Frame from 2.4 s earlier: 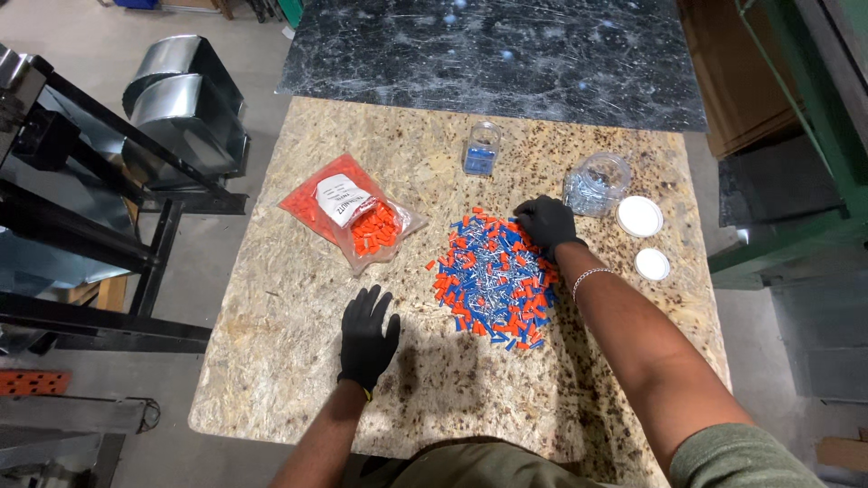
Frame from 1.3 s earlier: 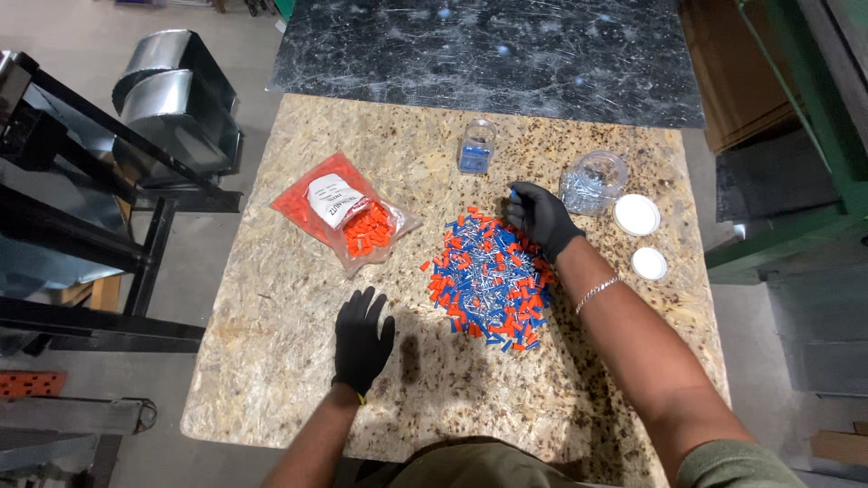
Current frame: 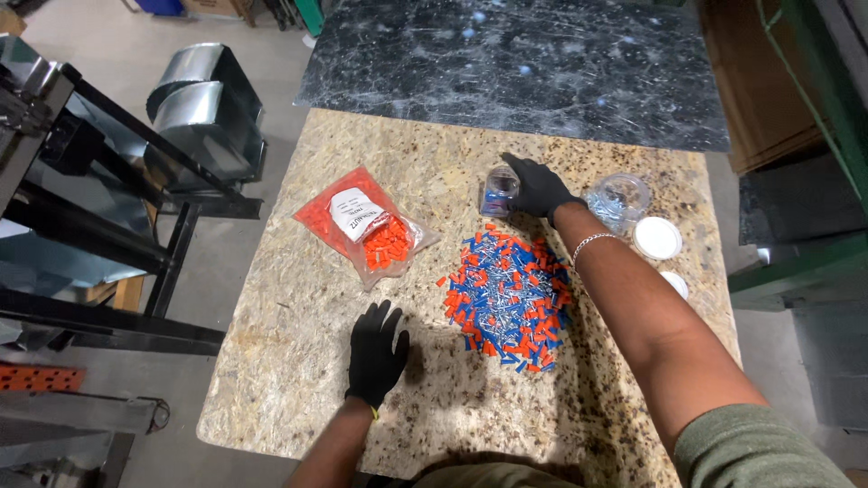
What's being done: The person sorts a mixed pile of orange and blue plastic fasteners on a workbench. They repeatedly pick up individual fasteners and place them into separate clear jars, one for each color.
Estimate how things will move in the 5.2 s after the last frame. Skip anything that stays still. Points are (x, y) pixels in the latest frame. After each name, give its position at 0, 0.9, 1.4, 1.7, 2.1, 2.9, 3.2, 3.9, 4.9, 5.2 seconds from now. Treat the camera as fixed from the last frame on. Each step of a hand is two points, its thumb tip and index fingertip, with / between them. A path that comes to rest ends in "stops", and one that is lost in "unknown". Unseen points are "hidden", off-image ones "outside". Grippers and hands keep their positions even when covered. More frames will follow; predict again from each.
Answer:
small silver screw: hidden hidden hidden (539, 278) (540, 284) (648, 189) hidden hidden hidden hidden
right hand: (498, 204)/(505, 155) (560, 285)/(558, 277) (538, 281)/(536, 269) (538, 283)/(540, 277) (538, 287)/(540, 282) (643, 191)/(643, 183) (620, 218)/(622, 214) (564, 261)/(563, 252) (494, 268)/(488, 265) (414, 246)/(418, 240)

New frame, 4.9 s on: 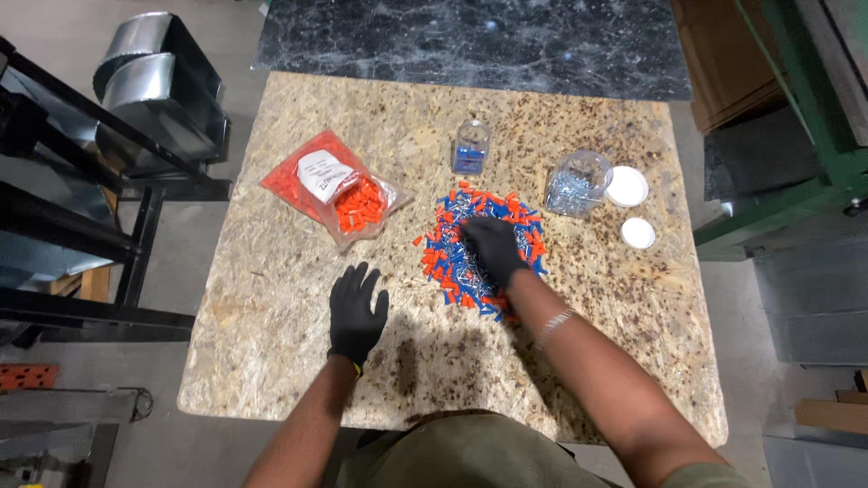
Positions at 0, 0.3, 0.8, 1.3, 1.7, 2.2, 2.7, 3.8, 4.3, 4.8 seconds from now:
small silver screw: hidden hidden hidden hidden (488, 238) (513, 230) hidden hidden hidden hidden
right hand: (466, 224)/(461, 222) (386, 207)/(389, 201) (507, 198)/(505, 199) (469, 252)/(469, 245) (494, 239)/(488, 237) (517, 225)/(513, 225) (604, 165)/(601, 157) (491, 233)/(485, 221) (488, 233)/(497, 238) (472, 235)/(477, 229)

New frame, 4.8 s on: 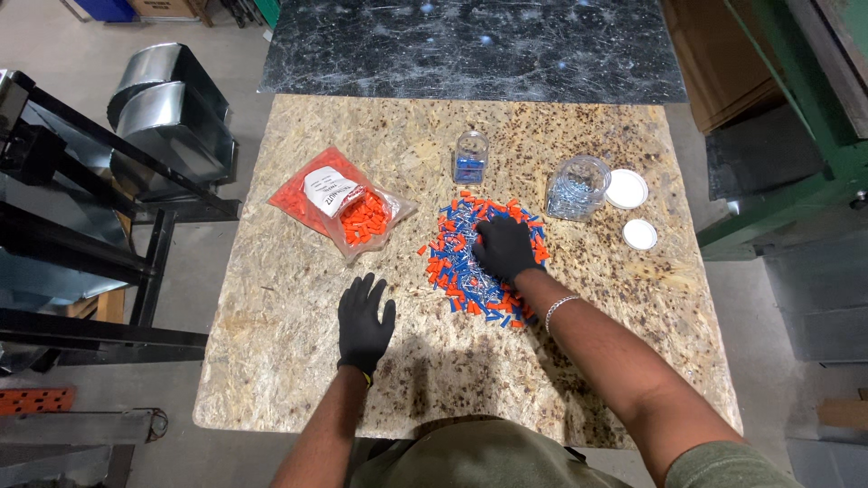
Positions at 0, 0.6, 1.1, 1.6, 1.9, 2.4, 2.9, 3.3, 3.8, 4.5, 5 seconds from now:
small silver screw: hidden (488, 224) (519, 201) (595, 176) hidden hidden hidden hidden hidden hidden hidden
blue plastic anchor: hidden hidden hidden hidden hidden hidden hidden hidden (489, 218) (498, 127) hidden
right hand: (475, 242)/(480, 236) (495, 217)/(491, 219) (516, 209)/(515, 197) (588, 171)/(594, 156) (555, 170)/(551, 166) (480, 248)/(480, 242) (482, 244)/(487, 245) (483, 249)/(482, 242) (489, 225)/(486, 228) (488, 127)/(491, 139) (491, 155)/(491, 163)

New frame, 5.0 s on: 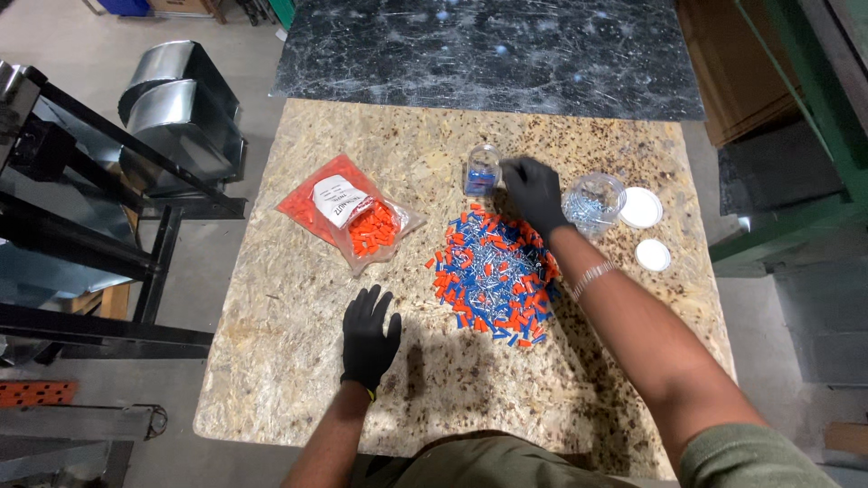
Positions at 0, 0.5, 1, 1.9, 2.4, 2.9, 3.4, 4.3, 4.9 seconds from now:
small silver screw: hidden hidden (524, 250) (621, 201) hidden hidden hidden hidden hidden
small silver screw: hidden hidden hidden hidden hidden hidden (493, 246) (614, 189) hidden
right hand: (505, 171)/(505, 179) (521, 264)/(521, 258) (522, 256)/(523, 258) (608, 193)/(612, 190) (511, 248)/(507, 248) (479, 262)/(486, 260) (494, 241)/(492, 248) (610, 188)/(611, 188) (498, 260)/(502, 265)

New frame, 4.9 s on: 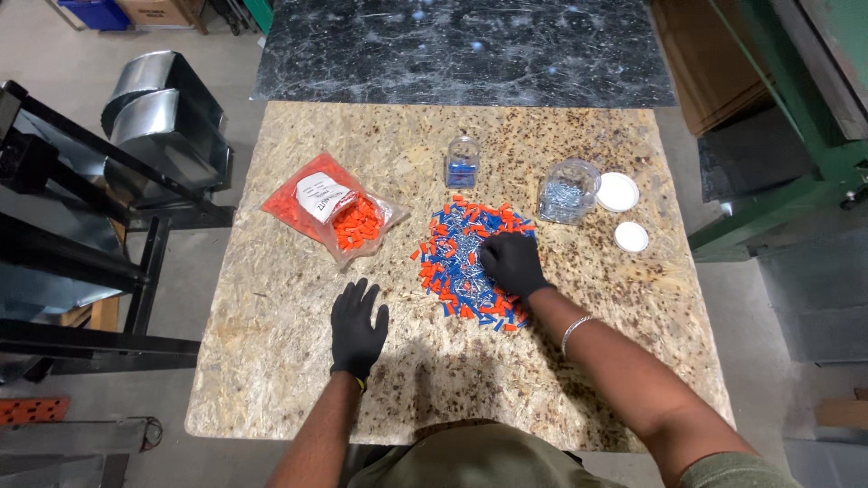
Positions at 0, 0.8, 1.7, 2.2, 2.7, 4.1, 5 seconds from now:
right hand: (481, 249)/(485, 254) (469, 251)/(467, 246) (523, 206)/(522, 199) (587, 170)/(587, 161) (490, 238)/(487, 230) (396, 197)/(397, 210) (472, 246)/(473, 236)

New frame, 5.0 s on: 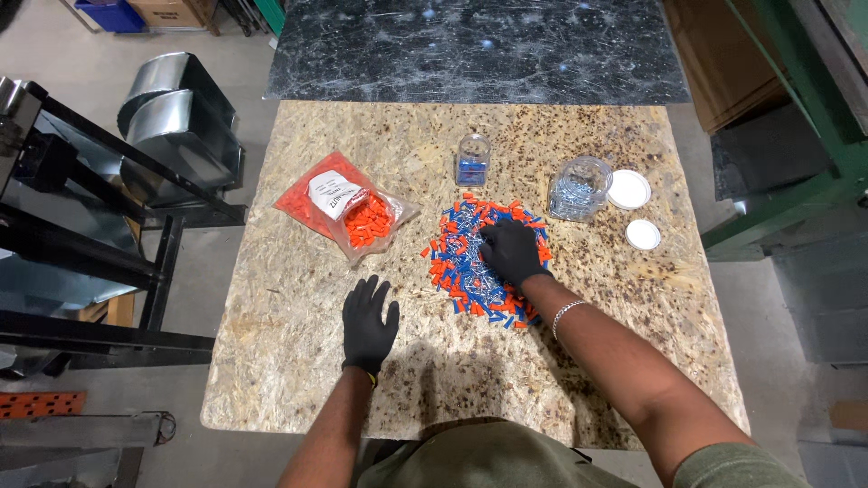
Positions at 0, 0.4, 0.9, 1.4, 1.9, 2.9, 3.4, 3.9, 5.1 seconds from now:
small silver screw: hidden hidden hidden (494, 219) (570, 190) hidden hidden hidden hidden
small silver screw: hidden hidden hidden hidden hidden hidden (483, 240) (503, 228) hidden
right hand: (481, 244)/(482, 235) (479, 242)/(486, 244) (493, 235)/(496, 242) (499, 229)/(500, 214) (558, 184)/(565, 175) (486, 244)/(482, 238) (485, 243)/(481, 238) (502, 231)/(500, 222) (488, 236)/(488, 232)

